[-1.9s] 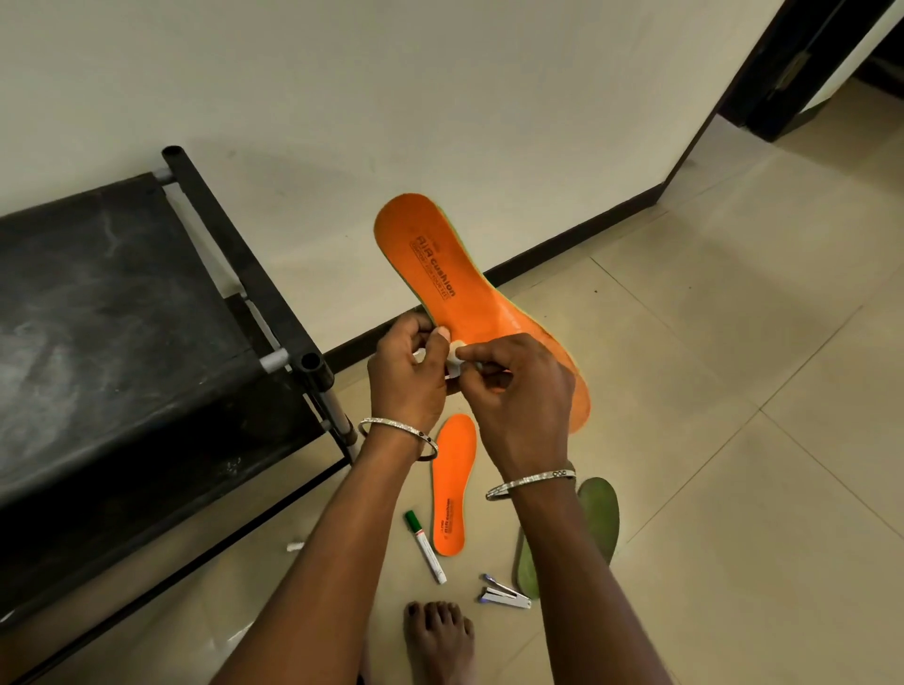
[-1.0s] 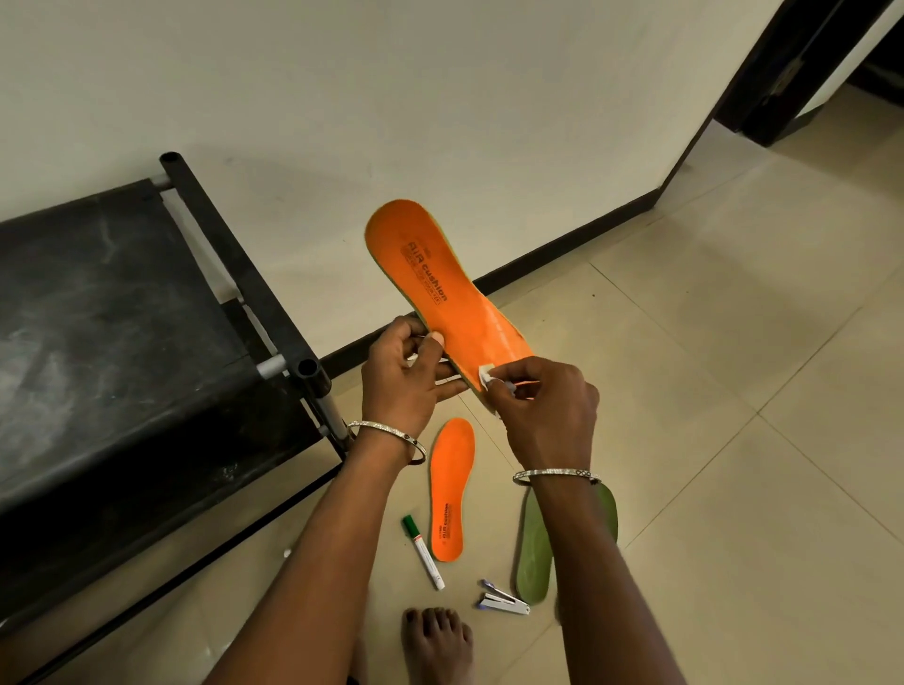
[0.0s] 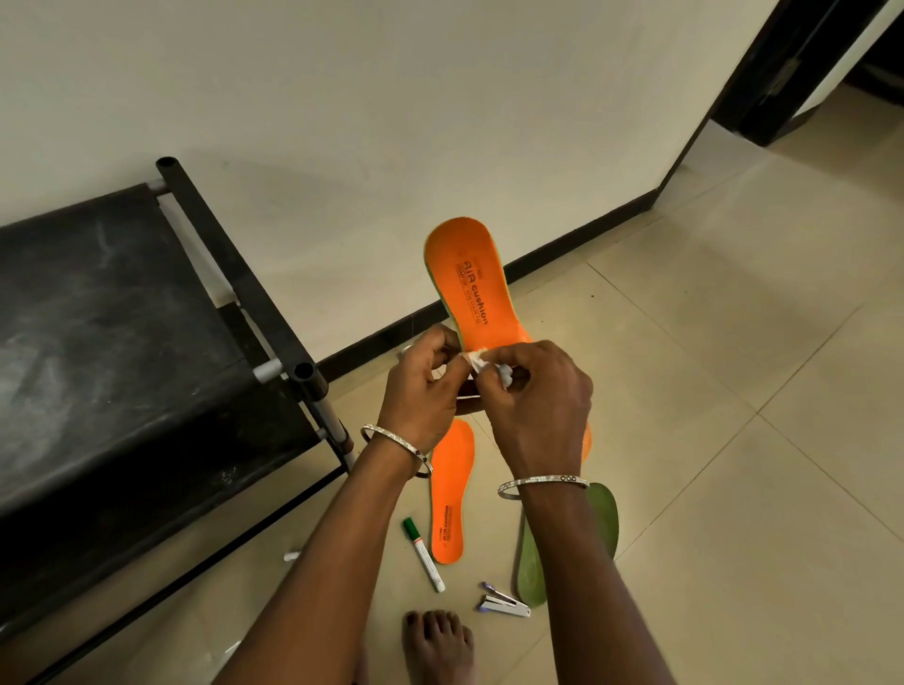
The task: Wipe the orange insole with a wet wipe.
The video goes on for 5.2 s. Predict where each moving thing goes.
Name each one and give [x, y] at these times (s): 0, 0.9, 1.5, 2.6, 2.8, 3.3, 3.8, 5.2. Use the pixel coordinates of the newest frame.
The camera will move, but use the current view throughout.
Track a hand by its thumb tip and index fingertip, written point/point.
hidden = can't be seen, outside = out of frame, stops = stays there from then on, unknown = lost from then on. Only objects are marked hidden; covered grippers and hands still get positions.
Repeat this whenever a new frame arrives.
orange insole: [490, 331] [497, 337] [483, 328] [438, 308] [453, 313] stops
white wet wipe: [483, 364] [484, 365] [518, 366] [482, 380] [449, 373] stops
left hand: [472, 351]/[470, 354] [472, 358]/[473, 362] [462, 348]/[464, 351] [415, 325]/[417, 322] [425, 333]/[429, 330] stops
right hand: [485, 360]/[485, 356] [487, 360]/[484, 354] [516, 363]/[516, 354] [479, 380]/[473, 371] [450, 370]/[441, 359] [446, 373]/[441, 362] [453, 371]/[447, 362] [458, 370]/[449, 362]

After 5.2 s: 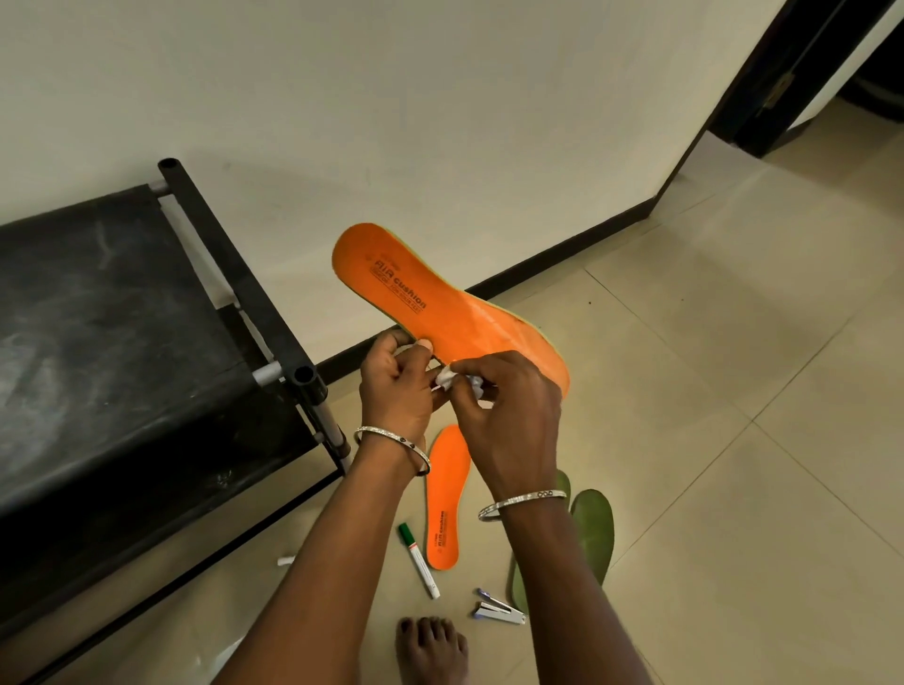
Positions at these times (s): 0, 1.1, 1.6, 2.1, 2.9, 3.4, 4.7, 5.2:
orange insole: [449, 316] [422, 311] [405, 307] [399, 302] [413, 311] [416, 313] [428, 313] [432, 316]
white wet wipe: [453, 379] [512, 372] [491, 377] [484, 379] [458, 378] [468, 377] stops
left hand: [424, 339]/[427, 337] [449, 336]/[452, 328] [429, 331]/[437, 329] [427, 327]/[438, 325] [436, 336]/[451, 340] [439, 338]/[454, 342] [439, 332]/[454, 335] [442, 334]/[461, 339]
right hand: [458, 374]/[449, 366] [515, 371]/[536, 353] [495, 382]/[490, 369] [487, 380]/[478, 370] [455, 374]/[450, 366] [465, 375]/[458, 367] [479, 375]/[466, 367] [469, 372]/[458, 366]

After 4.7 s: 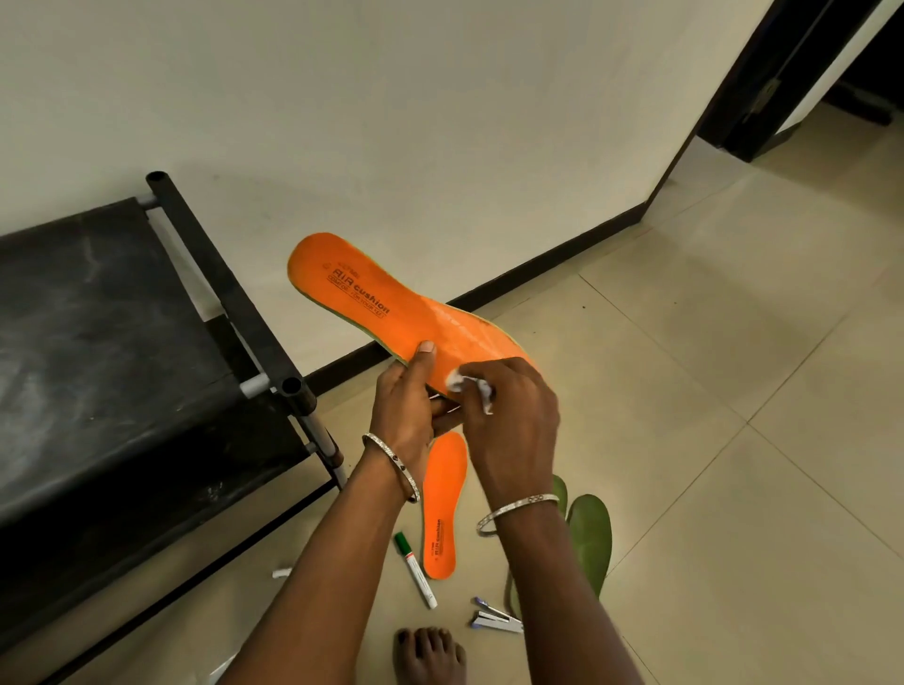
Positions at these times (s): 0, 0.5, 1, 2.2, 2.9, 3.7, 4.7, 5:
orange insole: [417, 323] [421, 326] [436, 329] [431, 323] [430, 326] [455, 333] [446, 329] [452, 334]
white wet wipe: [463, 383] [458, 381] [468, 378] [501, 382] [504, 377] [481, 369] stops
left hand: [428, 342]/[443, 344] [431, 345]/[450, 348] [445, 349]/[469, 360] [443, 344]/[453, 345] [442, 344]/[445, 339] [456, 349]/[480, 354] [442, 343]/[459, 347] [448, 345]/[467, 350]
right hand: [469, 385]/[455, 377] [459, 382]/[448, 376] [466, 377]/[461, 372] [495, 379]/[504, 383] [506, 376]/[502, 370] [483, 373]/[478, 366] stops

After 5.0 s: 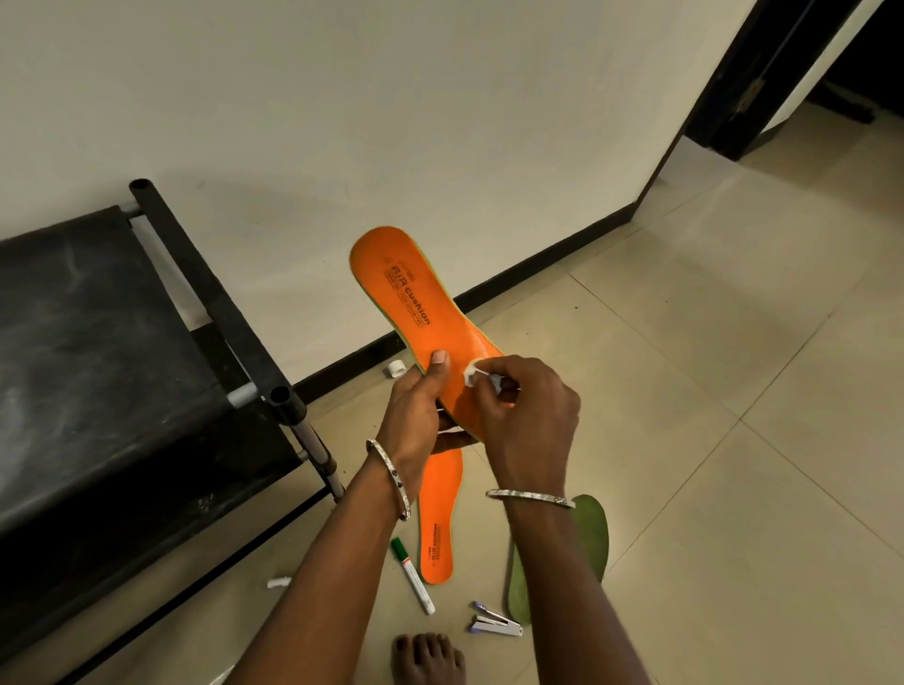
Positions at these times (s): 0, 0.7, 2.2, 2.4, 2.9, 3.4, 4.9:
white wet wipe: [477, 374] [475, 375] [478, 378] [459, 387] [467, 372] stops
left hand: [440, 349]/[459, 353] [433, 347]/[451, 351] [432, 351]/[437, 351] [427, 350]/[447, 357] [433, 349]/[454, 350] [433, 347]/[452, 349] [437, 352]/[460, 361]
right hand: [479, 377]/[476, 370] [479, 376]/[475, 371] [463, 374]/[480, 364] [433, 384]/[443, 373] [454, 368]/[461, 364] [457, 364]/[464, 361] [465, 368]/[472, 360]

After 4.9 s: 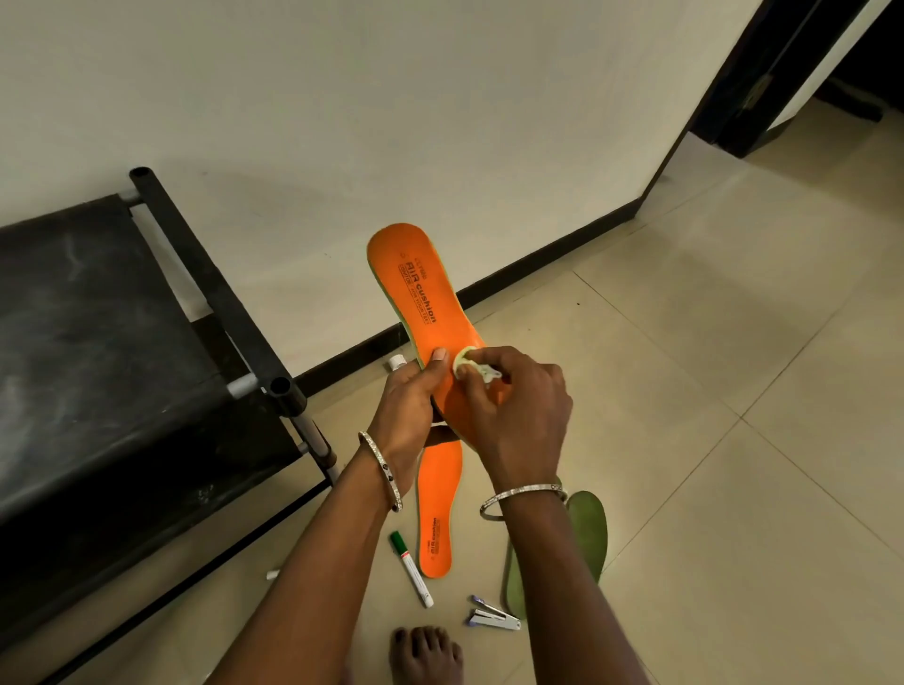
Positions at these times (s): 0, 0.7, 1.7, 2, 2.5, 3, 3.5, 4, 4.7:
white wet wipe: [470, 364] [496, 372] [482, 359] [497, 382] [496, 380] [485, 366] [480, 356] [478, 355] [515, 395]
left hand: [439, 345]/[461, 354] [438, 339]/[456, 344] [448, 349]/[472, 356] [440, 346]/[461, 354] [447, 350]/[467, 362] [458, 350]/[473, 356] [456, 352]/[470, 353] [453, 354]/[470, 352] [439, 348]/[455, 358]
right hand: [467, 362]/[474, 353] [491, 371]/[497, 355] [482, 365]/[483, 353] [489, 372]/[487, 369] [488, 370]/[487, 368] [487, 362]/[484, 357] [481, 358]/[480, 343] [479, 356]/[479, 344] [497, 377]/[491, 383]

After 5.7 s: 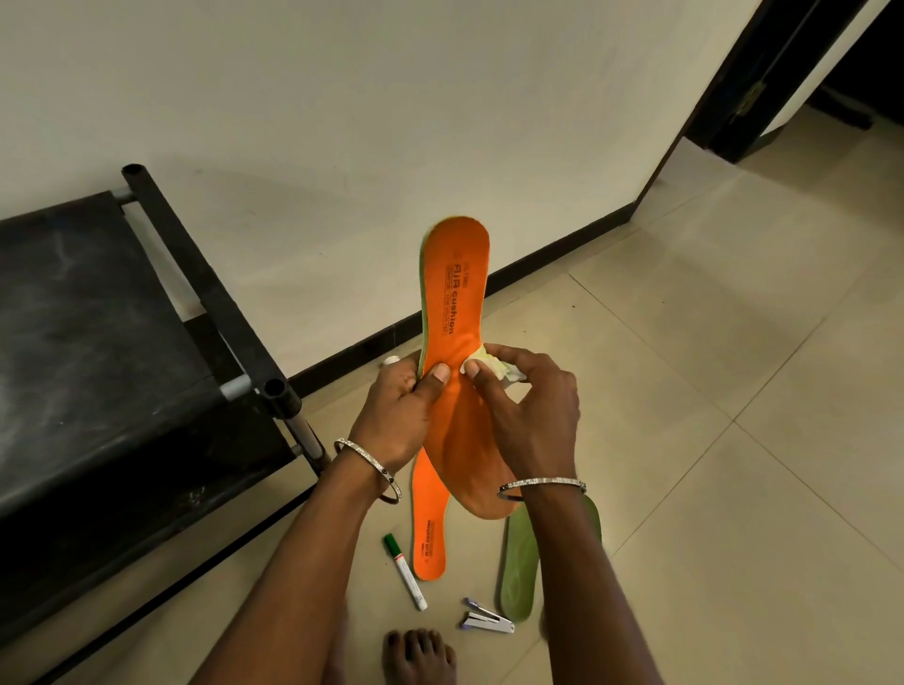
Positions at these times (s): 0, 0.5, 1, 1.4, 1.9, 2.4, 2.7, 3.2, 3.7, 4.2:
orange insole: [452, 360] [453, 361] [448, 355] [457, 366] [457, 369] [420, 354] [433, 342] [467, 350] [468, 357] [463, 360]
white wet wipe: [490, 366] [540, 366] [496, 391] [483, 369] [483, 359] [471, 386] [488, 373] [501, 374] [500, 382] [490, 388]
left hand: [450, 354]/[458, 347] [446, 360]/[459, 365] [438, 351]/[449, 355] [455, 360]/[467, 361] [458, 363]/[470, 369] [410, 337]/[417, 334] [451, 373]/[443, 349] [464, 383]/[466, 365] [460, 395]/[468, 382] [454, 395]/[463, 382]
right hand: [477, 353]/[490, 342] [541, 355]/[544, 355] [490, 372]/[496, 376] [477, 356]/[479, 350] [481, 359]/[485, 349] [474, 376]/[477, 374] [491, 366]/[492, 359] [493, 358]/[510, 347] [498, 369]/[498, 362] [484, 374]/[486, 369]

